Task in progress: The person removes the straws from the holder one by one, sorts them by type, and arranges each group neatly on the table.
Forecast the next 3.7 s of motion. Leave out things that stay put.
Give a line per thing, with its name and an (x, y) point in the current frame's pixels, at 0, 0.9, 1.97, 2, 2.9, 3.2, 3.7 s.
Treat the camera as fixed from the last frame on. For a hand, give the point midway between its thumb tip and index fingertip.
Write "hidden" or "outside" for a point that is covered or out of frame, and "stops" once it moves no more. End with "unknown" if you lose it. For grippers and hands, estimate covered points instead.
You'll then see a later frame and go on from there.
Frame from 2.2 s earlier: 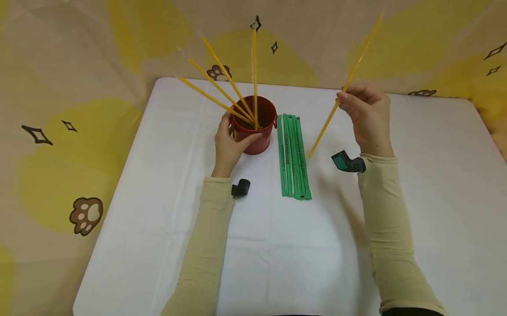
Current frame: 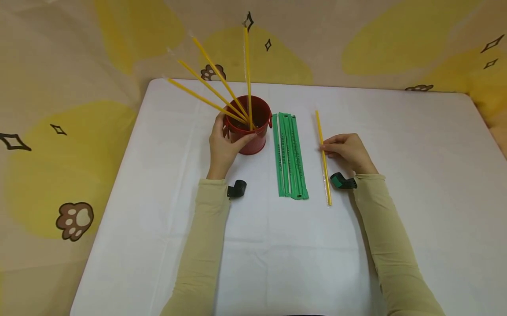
right hand: (320, 147) (321, 148) (322, 148) (322, 148) (322, 142) (320, 139) (307, 131)

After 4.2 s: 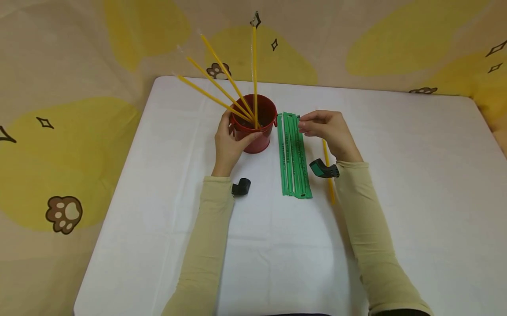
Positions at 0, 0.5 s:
right hand: (298, 122) (286, 112)

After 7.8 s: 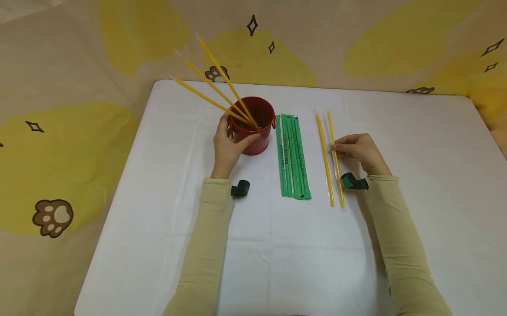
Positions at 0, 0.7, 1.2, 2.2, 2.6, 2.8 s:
right hand: (331, 147) (329, 147) (324, 142) (299, 124) (280, 113) (273, 107)

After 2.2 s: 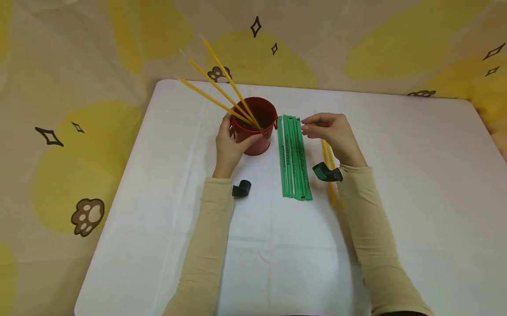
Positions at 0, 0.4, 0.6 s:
right hand: (301, 125) (283, 113) (276, 108)

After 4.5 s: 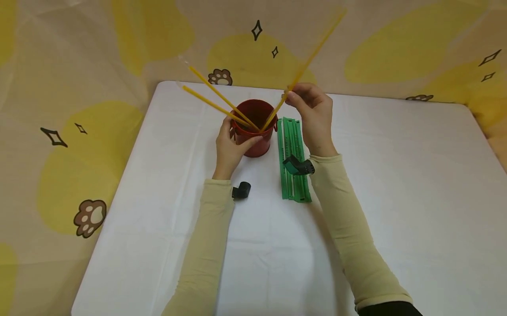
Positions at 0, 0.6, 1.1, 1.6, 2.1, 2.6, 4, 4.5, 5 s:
yellow wrapped straw: (297, 79) (359, 85) (370, 99) (363, 123) (345, 149) (343, 155) (342, 159) (335, 153) (335, 153)
right hand: (286, 90) (352, 83) (362, 100) (355, 125) (336, 149) (334, 153) (331, 153) (321, 134) (286, 125)

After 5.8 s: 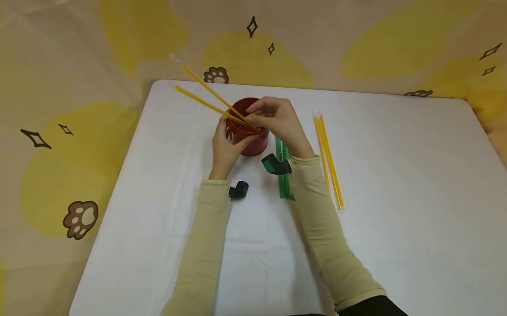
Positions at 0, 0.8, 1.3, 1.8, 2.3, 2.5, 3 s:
yellow wrapped straw: (214, 108) (216, 115) (233, 95) (263, 81) (280, 78) (286, 77) (301, 76)
right hand: (244, 116) (225, 120) (231, 112) (250, 99) (265, 92) (271, 90) (287, 86)

